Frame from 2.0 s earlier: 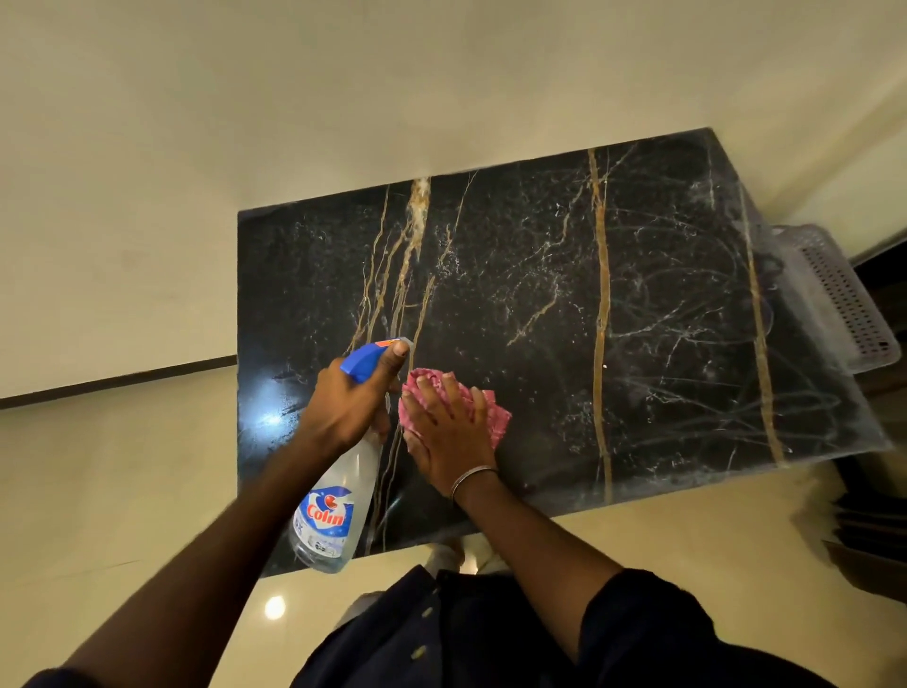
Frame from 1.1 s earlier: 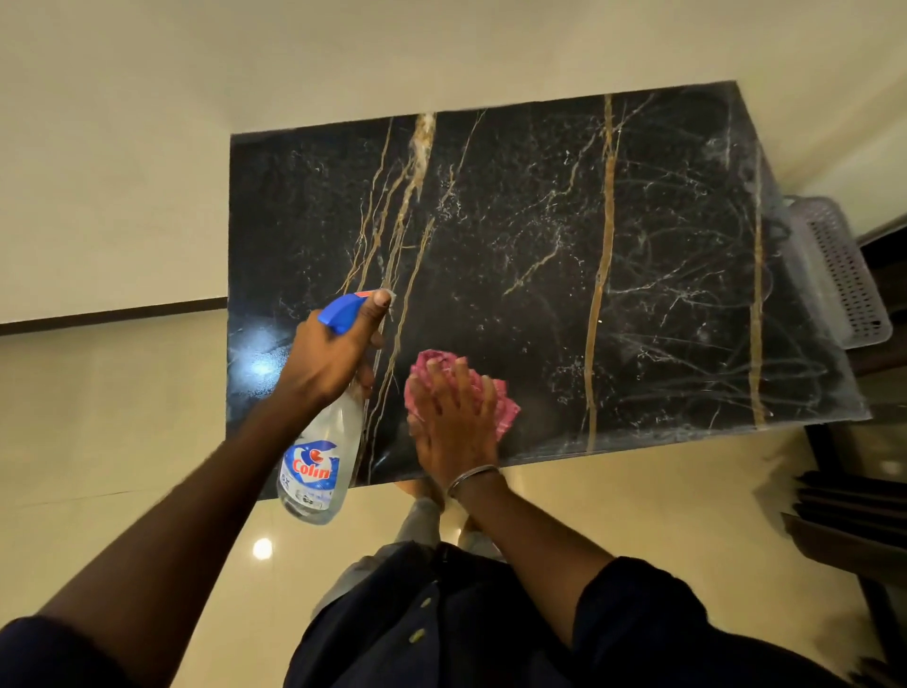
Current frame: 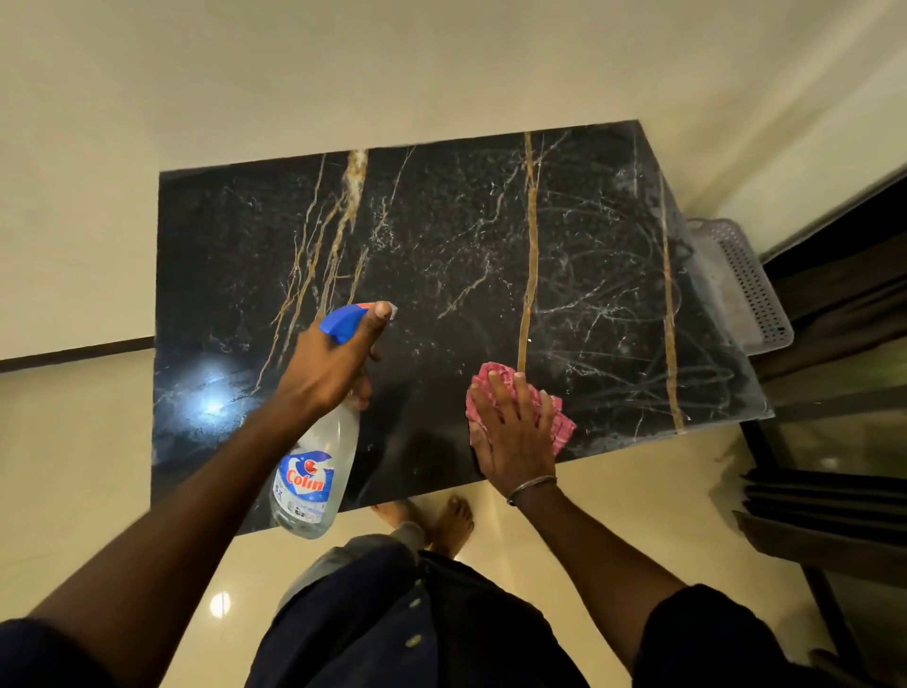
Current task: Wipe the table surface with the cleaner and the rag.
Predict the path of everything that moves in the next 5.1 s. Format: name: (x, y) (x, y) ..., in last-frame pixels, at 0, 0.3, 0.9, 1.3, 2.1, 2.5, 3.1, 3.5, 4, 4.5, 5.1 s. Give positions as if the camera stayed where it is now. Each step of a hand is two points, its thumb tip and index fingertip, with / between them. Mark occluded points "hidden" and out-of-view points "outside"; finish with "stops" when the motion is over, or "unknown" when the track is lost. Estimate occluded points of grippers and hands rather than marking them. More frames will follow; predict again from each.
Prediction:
Colin spray bottle: (325, 431) (311, 391) (321, 287) (344, 248) (379, 286) (406, 320) (427, 334) (436, 343) (428, 322) (429, 287) (423, 234)
pink checked rag: (517, 409) (488, 365) (461, 217) (447, 159) (468, 283) (536, 289) (560, 267) (565, 270) (543, 276) (519, 247) (491, 159)
left hand: (380, 306)/(383, 326) (365, 269)/(376, 286) (367, 177)/(372, 222) (369, 160)/(377, 191) (404, 179)/(410, 209) (446, 193)/(446, 241) (491, 212)/(477, 266) (499, 221)/(488, 273) (477, 195)/(465, 255) (468, 181)/(462, 232) (448, 147)/(454, 176)
right hand: (478, 426)/(484, 382) (451, 388)/(450, 345) (434, 237)/(429, 207) (421, 175)/(414, 151) (442, 306)/(427, 279) (544, 260)/(519, 252) (594, 238)/(548, 233) (593, 239)/(555, 231) (523, 257)/(510, 239) (488, 265)/(487, 231) (465, 173)/(463, 142)

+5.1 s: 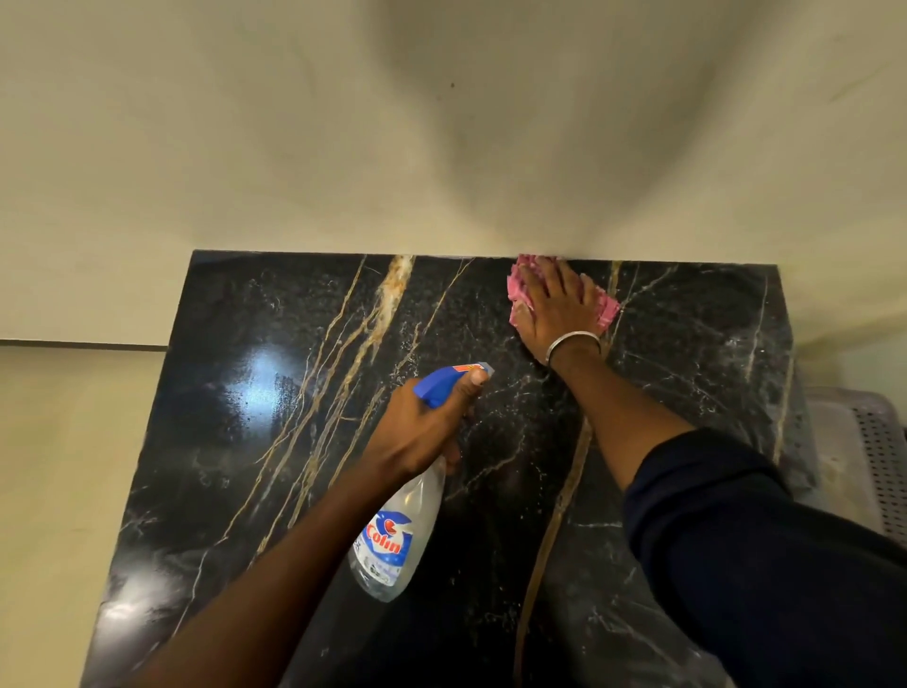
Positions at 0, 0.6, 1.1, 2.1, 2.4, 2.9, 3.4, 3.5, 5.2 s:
Colin spray bottle: (411, 495) (426, 570) (437, 547) (445, 540) (437, 590) (439, 573) (457, 505) (463, 498) hidden
pink checked rag: (560, 296) (578, 492) (582, 429) (584, 393) (584, 490) (577, 497) (562, 350) (563, 330) hidden
left hand: (476, 368)/(479, 397) (512, 444)/(498, 470) (517, 425)/(505, 458) (519, 410)/(521, 435) (523, 454)/(507, 489) (522, 440)/(520, 465) (525, 383)/(528, 413) (527, 375)/(531, 402) unknown
right hand: (522, 308)/(529, 267) (530, 513)/(539, 457) (538, 447)/(549, 397) (545, 417)/(550, 368) (539, 517)/(543, 458) (532, 523)/(537, 461) (524, 371)/(529, 328) (524, 348)/(530, 308) unknown

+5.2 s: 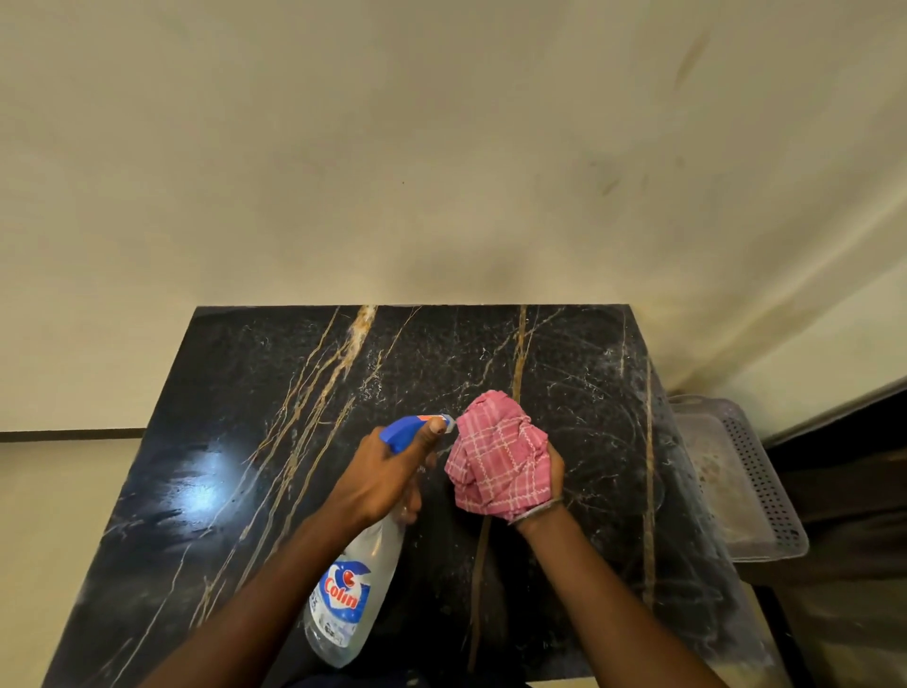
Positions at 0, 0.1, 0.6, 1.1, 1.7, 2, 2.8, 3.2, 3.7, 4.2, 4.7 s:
Colin spray bottle: hidden (368, 552) (369, 554) (372, 546) (367, 510) (359, 482) (377, 437) (359, 451) (353, 480) (347, 513) (360, 522)
pink checked rag: hidden (494, 448) (495, 436) (513, 430) (508, 433) (467, 395) (538, 355) (437, 375) (553, 406) (460, 431) (567, 441)

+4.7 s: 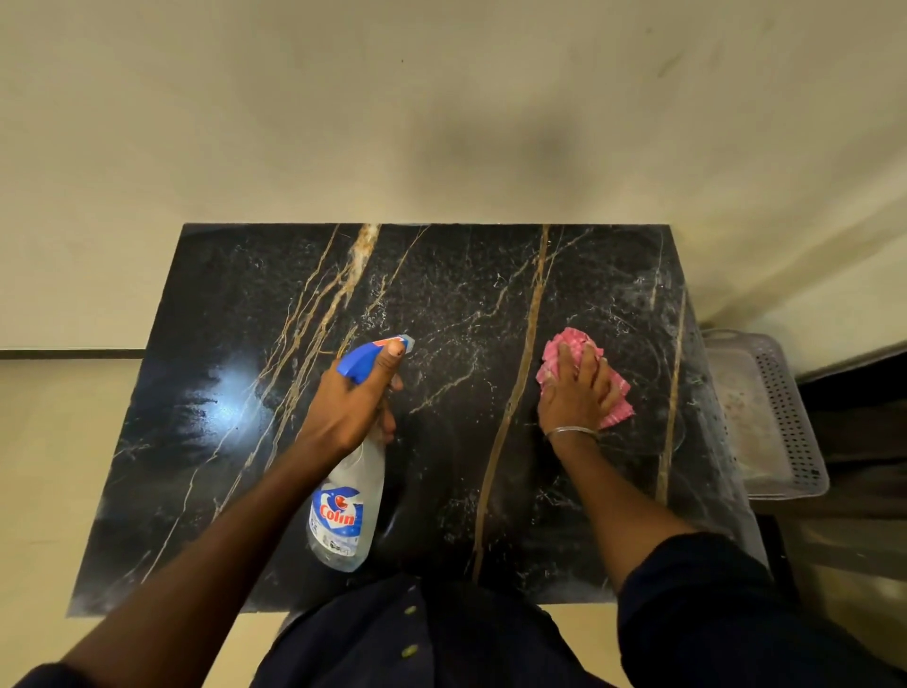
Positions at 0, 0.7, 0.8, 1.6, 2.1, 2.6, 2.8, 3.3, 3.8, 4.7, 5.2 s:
Colin spray bottle: (353, 464) (333, 484) (322, 489) (301, 531) (297, 554) (305, 564) (307, 571) (334, 554) (421, 531) (486, 480) (445, 437)
pink checked rag: (584, 377) (573, 419) (583, 418) (580, 481) (469, 506) (570, 544) (479, 539) (589, 549) (563, 543) (635, 442) (525, 421)
left hand: (393, 345)/(403, 363) (375, 362)/(391, 372) (368, 365)/(384, 383) (361, 415)/(381, 423) (360, 436)/(375, 450) (372, 453)/(382, 474) (372, 458)/(384, 474) (407, 444)/(408, 471) (488, 417)/(488, 438) (529, 358)/(525, 380) (495, 322)/(500, 336)
right hand: (546, 383)/(562, 350) (544, 422)/(553, 392) (551, 425)/(566, 393) (554, 488)/(565, 451) (429, 540)/(445, 491) (535, 546)/(558, 516) (439, 557)/(464, 510) (558, 554)/(578, 521) (532, 559)/(543, 511) (609, 447)/(626, 417) (494, 430)/(508, 397)

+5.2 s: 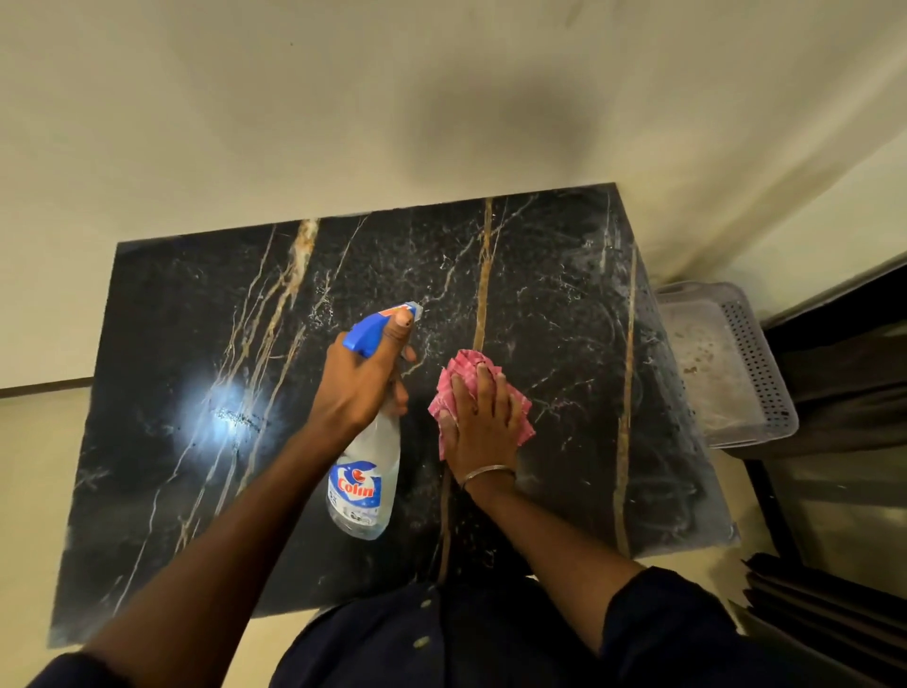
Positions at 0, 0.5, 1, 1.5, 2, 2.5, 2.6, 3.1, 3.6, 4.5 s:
Colin spray bottle: (368, 433) (354, 407) (360, 388) (366, 370) (370, 351) (374, 342) (378, 336) (387, 317) (418, 296) (450, 295)
pink checked rag: (480, 401) (569, 366) (511, 346) (479, 329) (562, 296) (479, 285) (509, 272) (487, 243) (592, 215) (589, 233)
left hand: (402, 310)/(420, 323) (385, 292)/(400, 316) (391, 281)/(405, 294) (401, 267)/(412, 279) (403, 254)/(416, 271) (405, 239)/(415, 273) (410, 237)/(418, 270) (419, 225)/(430, 245) (450, 205)/(459, 218) (479, 206)/(486, 218)
right hand: (450, 414)/(462, 379) (540, 363)/(564, 341) (484, 356)/(492, 323) (446, 342)/(458, 305) (535, 298)/(551, 267) (454, 301)/(453, 274) (484, 286)/(482, 255) (457, 252)/(468, 219) (570, 221)/(574, 190) (565, 241)/(569, 211)

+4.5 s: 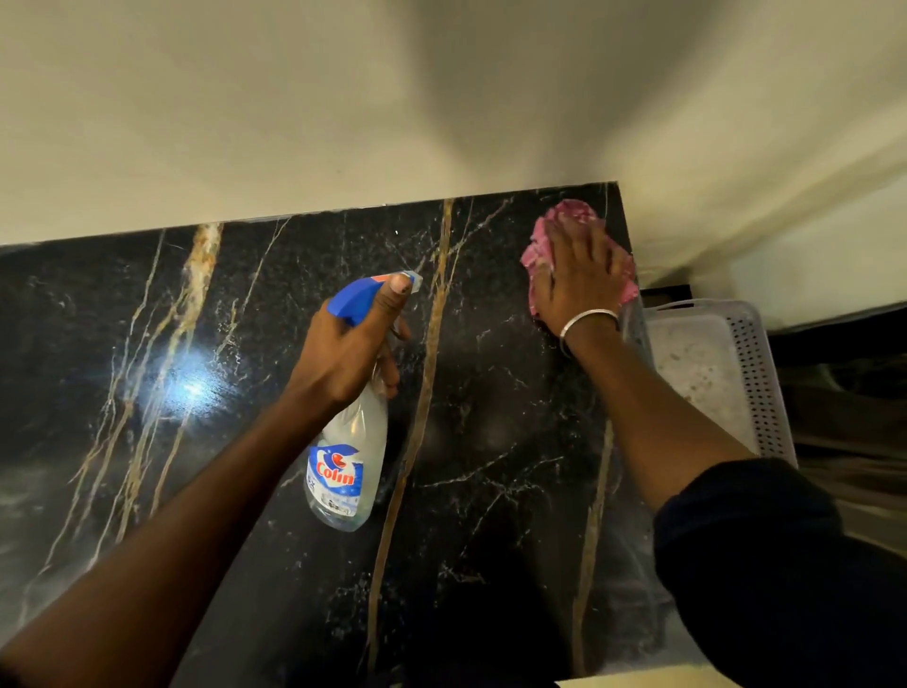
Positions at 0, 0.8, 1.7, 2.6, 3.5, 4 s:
Colin spray bottle: (351, 416) (356, 488) (368, 573) (370, 684) outside outside
pink checked rag: (577, 258) (555, 328) (586, 400) (585, 462) (594, 562) (621, 585)
left hand: (398, 279)/(415, 285) (407, 338)/(422, 346) (425, 411)/(445, 408) (441, 515)/(453, 531) (488, 593)/(501, 595) (521, 584)/(525, 601)
right hand: (544, 269)/(553, 224) (514, 343)/(524, 295) (549, 410)/(558, 362) (546, 474)/(556, 423) (552, 574)/(561, 516) (576, 585)/(604, 537)

